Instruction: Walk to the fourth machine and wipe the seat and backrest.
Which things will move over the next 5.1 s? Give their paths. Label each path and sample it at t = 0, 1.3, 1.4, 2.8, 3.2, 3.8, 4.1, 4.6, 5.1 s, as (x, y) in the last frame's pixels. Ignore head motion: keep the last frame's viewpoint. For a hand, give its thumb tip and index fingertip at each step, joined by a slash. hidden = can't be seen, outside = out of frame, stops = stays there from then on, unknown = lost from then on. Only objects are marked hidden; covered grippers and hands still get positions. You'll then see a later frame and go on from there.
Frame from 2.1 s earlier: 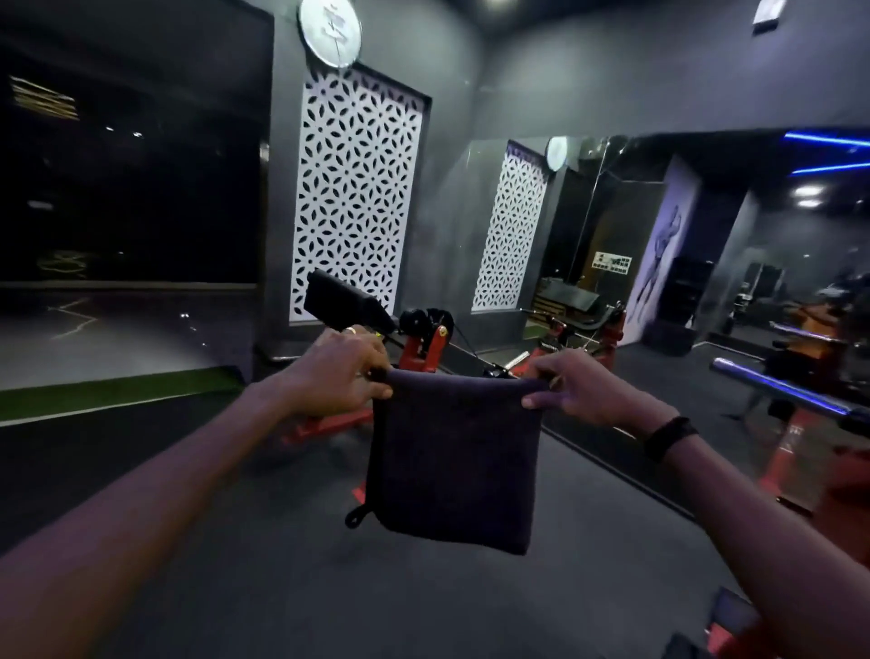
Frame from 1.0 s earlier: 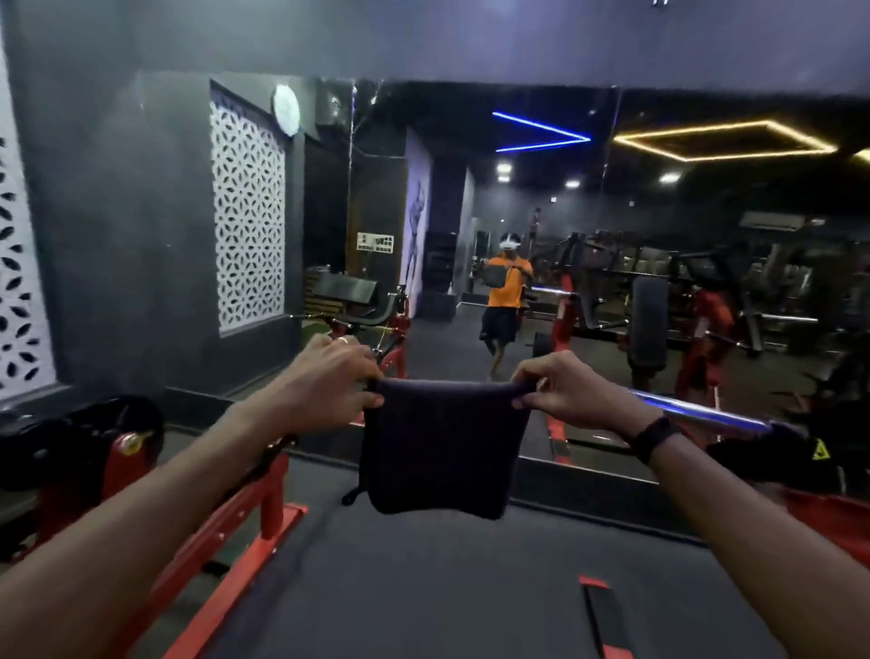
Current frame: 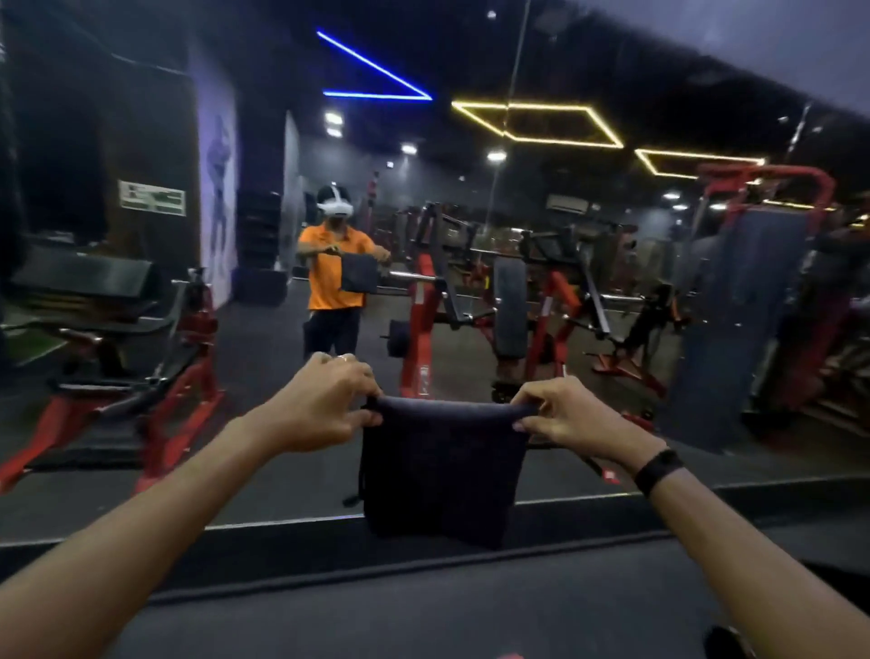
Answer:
dark gray and green cloth: (442, 469) (625, 343) (644, 359) outside outside outside outside outside outside
left hand: (381, 418)/(376, 409) (604, 324)/(604, 325) (625, 337)/(624, 337) outside outside outside outside outside outside
right hand: (518, 428)/(515, 422) (661, 343)/(662, 341) (682, 356)/(685, 354) outside outside outside outside outside outside

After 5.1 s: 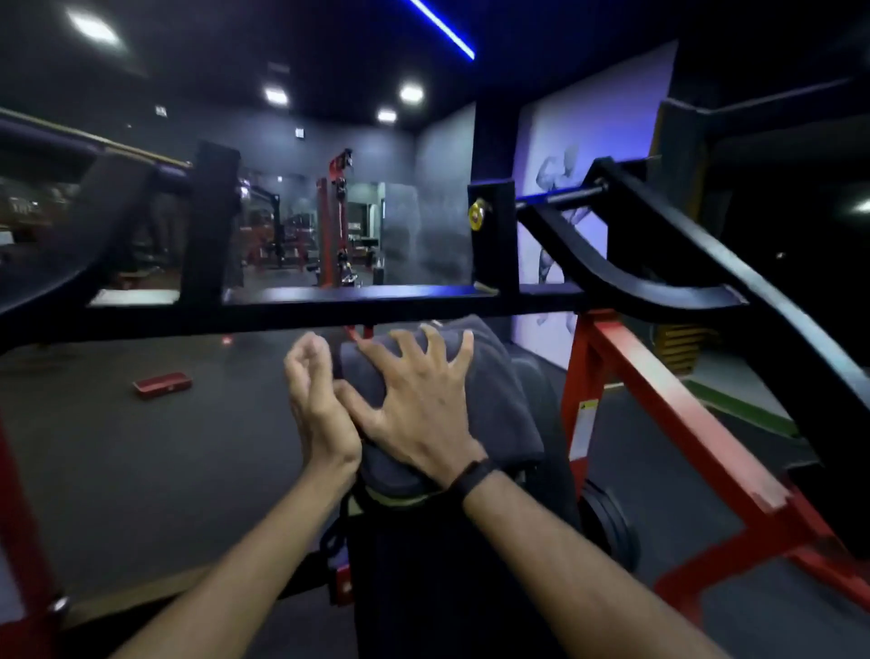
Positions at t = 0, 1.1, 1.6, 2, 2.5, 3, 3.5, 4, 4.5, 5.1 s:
dark gray and green cloth: (446, 405) (479, 419) (496, 407) (503, 414) (520, 424) (528, 429) (548, 497) (555, 538) (569, 606) (522, 429)
left hand: (314, 344)/(318, 333) (410, 331)/(386, 301) (397, 352)/(381, 321) (413, 367)/(398, 340) (422, 372)/(405, 349) (436, 385)/(417, 356) (446, 390)/(420, 355) (479, 447)/(461, 397) (480, 443)/(455, 399) (457, 414)/(431, 368)
right hand: (339, 381)/(361, 353) (423, 353)/(425, 348) (495, 341)/(492, 333) (523, 351)/(526, 335) (443, 388)/(507, 325) (521, 375)/(547, 347) (547, 455)/(580, 429) (555, 494)/(583, 466) (571, 556)/(591, 526) (486, 365)/(510, 341)

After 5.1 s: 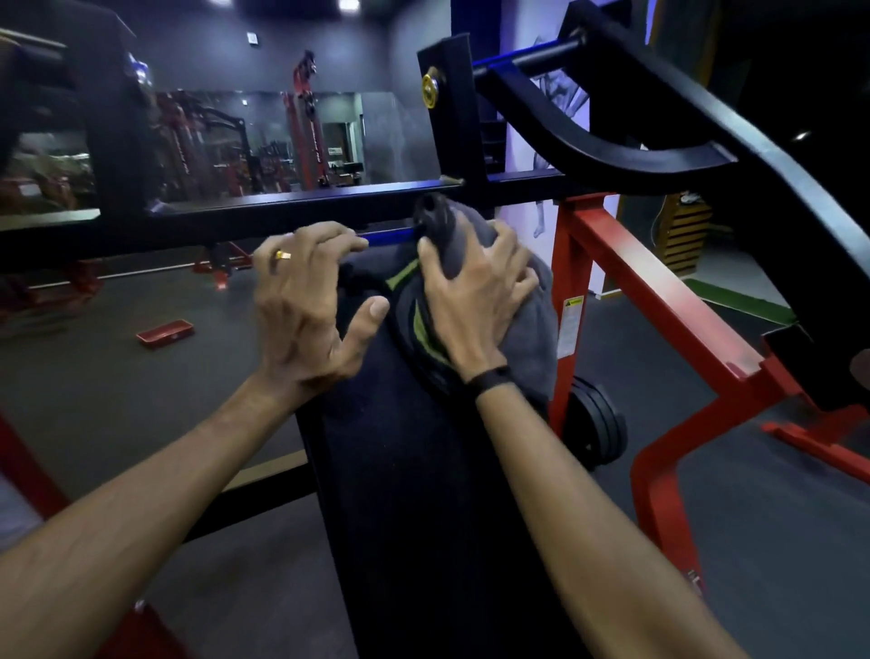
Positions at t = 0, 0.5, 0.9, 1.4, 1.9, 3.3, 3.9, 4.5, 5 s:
dark gray and green cloth: (473, 306) (482, 318) (481, 421) (482, 310) (468, 324) (433, 292) (444, 419) (395, 371) (405, 475)
left hand: (378, 281)/(355, 241) (360, 268)/(336, 233) (360, 268)/(335, 229) (341, 260)/(324, 229) (340, 259)/(329, 244) (323, 254)/(319, 245) (323, 260)/(311, 235) (272, 301)/(248, 268) (271, 418)/(251, 370)
right hand: (427, 239)/(455, 213) (433, 254)/(459, 228) (406, 443)/(469, 360) (443, 269)/(483, 239) (424, 301)/(442, 249) (387, 278)/(396, 227) (400, 414)/(400, 360) (347, 376)/(349, 324) (353, 479)/(353, 418)

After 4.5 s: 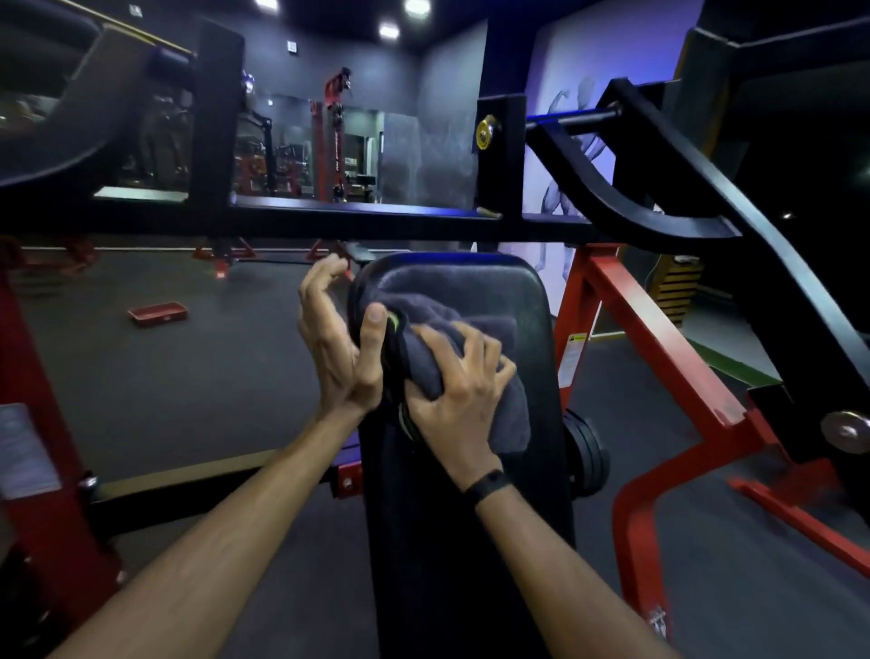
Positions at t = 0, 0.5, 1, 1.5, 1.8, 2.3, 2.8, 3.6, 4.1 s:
dark gray and green cloth: (451, 374) (451, 464) (413, 470) (396, 309) (401, 391) (410, 516) (496, 496) (549, 387) (567, 556)
left hand: (372, 299)/(345, 268) (349, 398)/(328, 355) (281, 407)/(269, 371) (287, 369)/(278, 337) (287, 379)/(281, 350) (329, 399)/(327, 369) (457, 386)/(450, 336) (478, 446)/(486, 398) (479, 442)/(486, 398)
right hand: (408, 372)/(419, 328) (404, 462)/(412, 409) (361, 523)/(338, 473) (338, 324)/(332, 292) (339, 400)/(335, 388) (358, 556)/(338, 511) (461, 503)/(454, 447) (548, 364)/(567, 343) (570, 540)/(580, 529)

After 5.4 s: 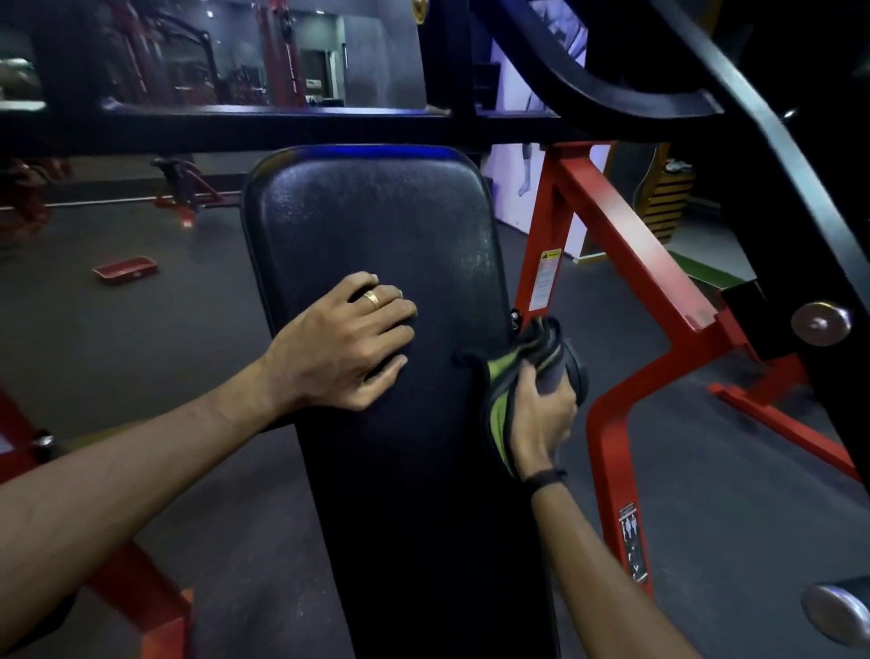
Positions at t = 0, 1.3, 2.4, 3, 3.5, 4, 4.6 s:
dark gray and green cloth: (527, 387) (526, 446) (473, 428) (475, 454) (449, 294) (433, 359) (431, 381)
left hand: (405, 351)/(398, 333) (403, 345)/(394, 330) (414, 340)/(399, 276) (408, 337)/(388, 292) (404, 335)/(388, 266) (406, 346)/(390, 298) (412, 356)/(390, 314)
right hand: (532, 360)/(543, 358) (532, 435)/(551, 425) (434, 422)/(455, 385) (449, 426)/(475, 393) (390, 271)/(422, 237) (392, 344)/(397, 315) (389, 362)/(395, 327)

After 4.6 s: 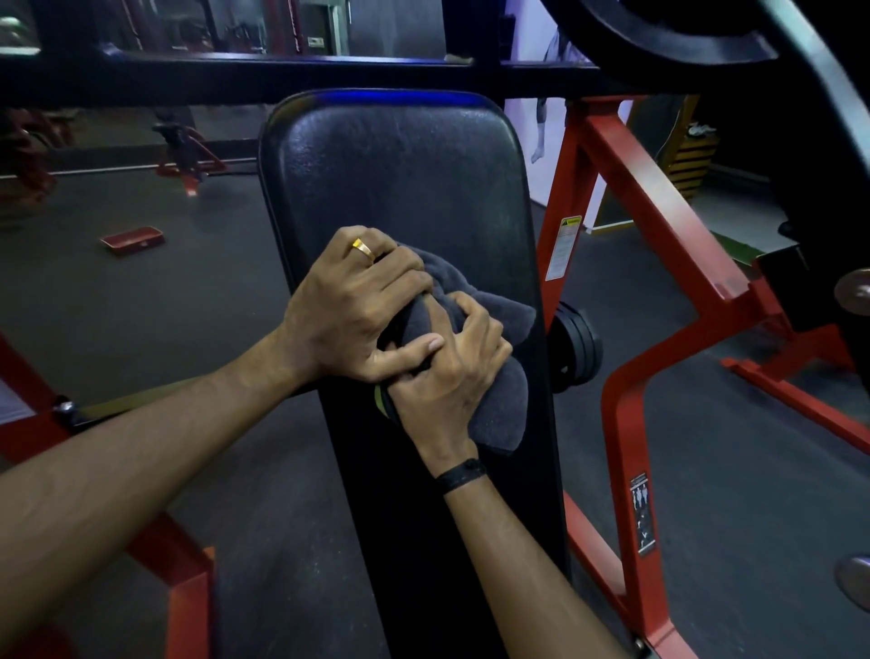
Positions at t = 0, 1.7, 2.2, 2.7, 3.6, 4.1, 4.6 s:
dark gray and green cloth: (459, 348) hidden hidden (340, 284) (387, 542) (427, 511) (555, 480)

